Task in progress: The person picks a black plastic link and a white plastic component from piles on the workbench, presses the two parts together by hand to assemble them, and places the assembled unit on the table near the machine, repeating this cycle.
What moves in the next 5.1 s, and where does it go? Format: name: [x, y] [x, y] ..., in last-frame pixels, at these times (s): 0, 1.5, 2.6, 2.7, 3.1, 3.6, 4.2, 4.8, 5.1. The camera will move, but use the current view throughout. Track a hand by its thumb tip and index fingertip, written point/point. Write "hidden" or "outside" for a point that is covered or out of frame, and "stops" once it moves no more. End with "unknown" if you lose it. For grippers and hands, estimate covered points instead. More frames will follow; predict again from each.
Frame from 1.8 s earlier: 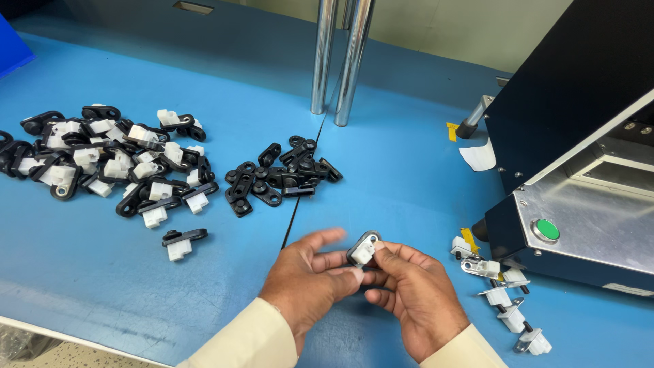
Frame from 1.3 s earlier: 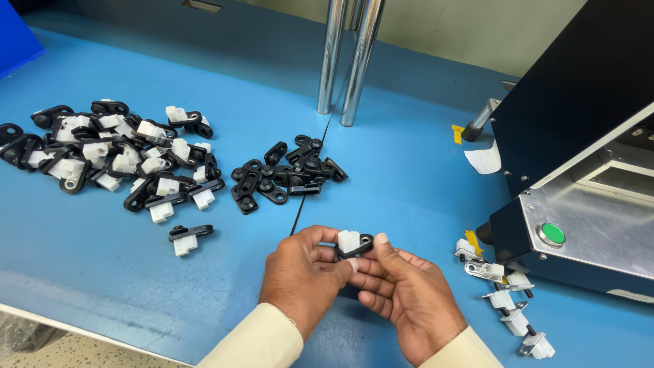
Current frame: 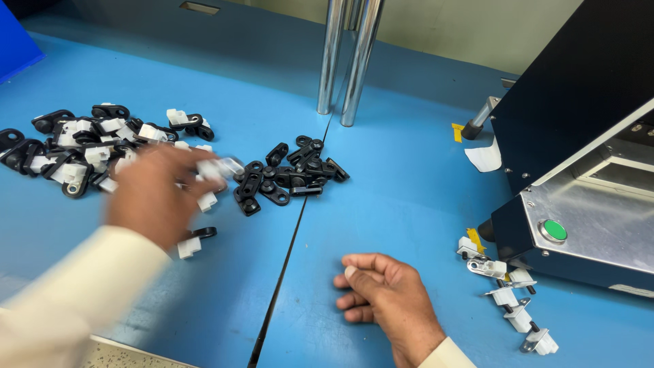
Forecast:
black oval link: hidden [378, 288] [370, 289] [370, 289] [380, 291] [396, 308] [392, 318] [392, 317] [389, 303]
white switch with metal tab: [542, 342] [527, 345] [476, 338] [476, 343] [453, 322] [413, 297] [404, 304] [405, 293] [401, 290]
left hand: [222, 184]/[217, 153] [379, 286]/[382, 270] [363, 278]/[361, 267] [365, 277]/[361, 270] [370, 277]/[368, 279] [386, 287]/[385, 293] [384, 287]/[386, 296] [384, 283]/[385, 291] [383, 289]/[390, 281]
right hand: [350, 267]/[344, 268] [532, 337]/[562, 352] [476, 347]/[488, 321] [471, 347]/[483, 334] [443, 323]/[462, 317] [408, 298]/[424, 295] [398, 311]/[405, 294] [395, 293]/[411, 274] [393, 284]/[402, 287]

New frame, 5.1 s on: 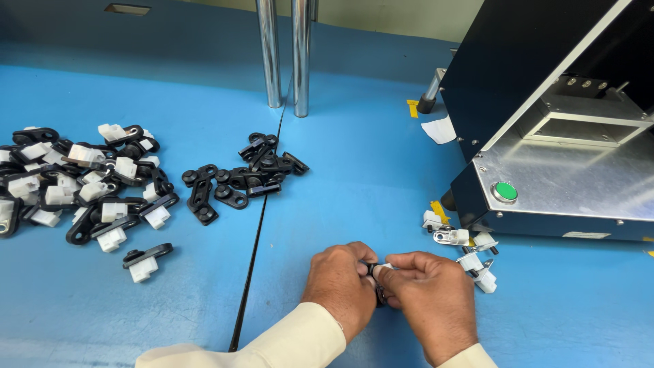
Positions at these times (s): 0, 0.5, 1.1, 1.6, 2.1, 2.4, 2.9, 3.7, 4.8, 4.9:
black oval link: [376, 284] [370, 283] [357, 260] [370, 267] [358, 274] [349, 259] [361, 254] [358, 241] [366, 237] [371, 233]
white switch with metal tab: [383, 270] [375, 278] [358, 255] [365, 262] [360, 270] [350, 255] [361, 250] [354, 243] [363, 242] [370, 237]
left hand: [368, 271]/[374, 263] [371, 287]/[358, 269] [366, 273]/[355, 244] [371, 289]/[369, 253] [361, 284]/[359, 256] [358, 268]/[352, 242] [366, 262]/[360, 240] [366, 248]/[351, 233] [372, 239]/[357, 235] [372, 235]/[362, 237]
right hand: [377, 265]/[386, 266] [380, 262]/[383, 264] [384, 253]/[381, 266] [375, 262]/[377, 278] [371, 265]/[367, 277] [363, 268]/[358, 259] [377, 263]/[371, 269] [378, 253]/[375, 254] [390, 241]/[384, 240] [388, 238]/[382, 246]

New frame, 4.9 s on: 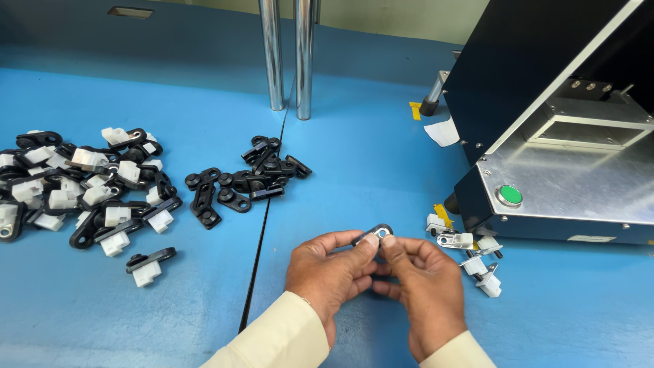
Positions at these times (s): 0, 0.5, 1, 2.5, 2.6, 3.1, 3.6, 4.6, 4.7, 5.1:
black oval link: [373, 235] [362, 231] [368, 246] [364, 256] [366, 256] [363, 246] [352, 247] [106, 145] stops
white switch with metal tab: [372, 239] [361, 235] [370, 249] [368, 258] [370, 258] [369, 242] [357, 243] [112, 151] stops
black oval link: [253, 153] [253, 153] [253, 153] [253, 153] [253, 153] [253, 153] [253, 153] [256, 155] [249, 153] [359, 249]
left hand: [374, 237]/[364, 239] [371, 238]/[356, 234] [360, 255]/[362, 255] [366, 241]/[358, 254] [370, 242]/[361, 256] [345, 234]/[351, 238] [344, 247]/[343, 248] [254, 160]/[254, 155] [245, 154]/[247, 153] [360, 263]/[353, 228]
right hand: [390, 240]/[384, 248] [376, 243]/[367, 240] [386, 243]/[375, 249] [365, 272]/[379, 247] [367, 269]/[379, 250] [381, 250]/[374, 236] [378, 247]/[370, 248] [365, 277]/[358, 271] [390, 287]/[383, 279] [476, 258]/[494, 253]

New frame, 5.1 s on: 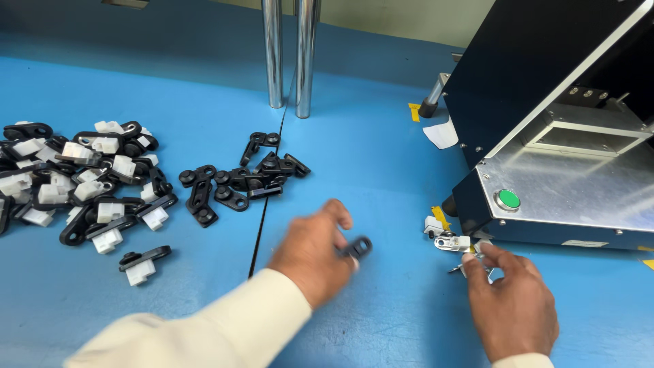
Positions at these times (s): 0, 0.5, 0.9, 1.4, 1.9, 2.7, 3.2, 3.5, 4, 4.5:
black oval link: [355, 249] [361, 267] [360, 269] [361, 280] [354, 274] [352, 271] [358, 282] [373, 287] [370, 291] [374, 293]
white switch with metal tab: [455, 243] [432, 264] [413, 258] [412, 265] [408, 273] [409, 285] [404, 282] [386, 274] [380, 280] [380, 277]
left hand: [354, 263]/[348, 227] [362, 282]/[354, 250] [369, 293]/[357, 264] [356, 276]/[353, 265] [346, 275]/[344, 244] [353, 266]/[349, 254] [351, 269]/[346, 268] [357, 265]/[358, 273] [357, 271]/[360, 281] [359, 275]/[361, 276]
right hand: [468, 259]/[485, 254] [443, 268]/[448, 252] [395, 266]/[415, 245] [407, 274]/[418, 250] [404, 277]/[412, 259] [405, 295]/[417, 275] [400, 286]/[414, 272] [381, 273]/[394, 266] [375, 286]/[385, 266] [373, 282]/[381, 272]

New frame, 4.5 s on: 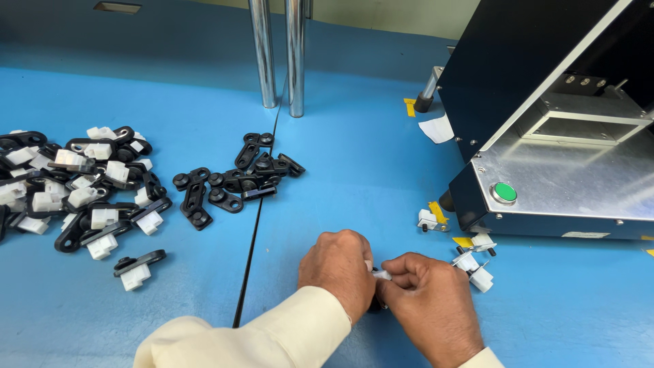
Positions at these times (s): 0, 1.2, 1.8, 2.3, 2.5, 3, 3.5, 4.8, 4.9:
black oval link: [375, 291] [364, 276] [370, 265] [365, 274] [367, 276] [352, 260] [366, 265] [359, 248] [368, 251]
white switch with metal tab: [381, 275] [372, 268] [366, 258] [362, 269] [366, 267] [352, 256] [365, 260] [356, 245] [367, 248]
left hand: [362, 273]/[363, 274] [374, 296]/[356, 278] [376, 282]/[363, 266] [367, 290]/[356, 273] [368, 285]/[361, 270] [355, 269]/[356, 246] [364, 278]/[367, 253] [359, 236]/[361, 235] [370, 238]/[368, 243]
right hand: [376, 279]/[383, 269] [369, 260]/[375, 266] [376, 259]/[382, 273] [375, 263]/[374, 274] [381, 261]/[376, 271] [367, 276]/[363, 259] [376, 266]/[371, 275] [367, 257]/[367, 269] [370, 256]/[371, 268]

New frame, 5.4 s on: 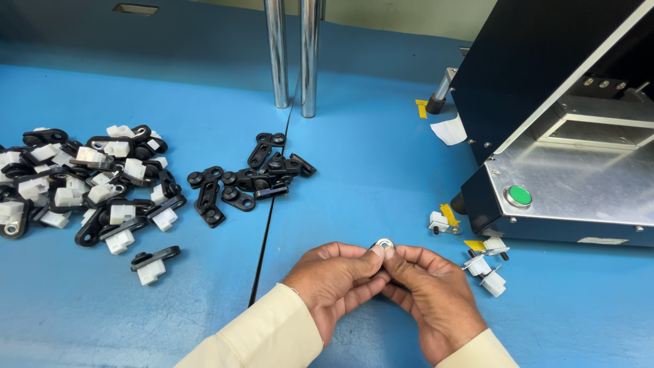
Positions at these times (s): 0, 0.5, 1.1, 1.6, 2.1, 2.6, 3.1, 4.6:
black oval link: [380, 252] [373, 252] [371, 260] [368, 270] [368, 275] [378, 267] [373, 262] [384, 242]
white switch with metal tab: [380, 250] [370, 256] [368, 265] [367, 273] [368, 278] [377, 271] [371, 267] [385, 241]
left hand: [381, 252]/[373, 258] [380, 261]/[364, 263] [382, 272]/[366, 267] [384, 285]/[365, 272] [379, 285]/[358, 276] [388, 276]/[371, 268] [387, 275]/[366, 267] [381, 259]/[368, 218]
right hand: [391, 250]/[386, 257] [392, 265]/[401, 238] [393, 254]/[390, 264] [383, 256]/[380, 269] [381, 256]/[391, 264] [393, 279]/[395, 264] [394, 261]/[387, 266] [405, 246]/[392, 246]

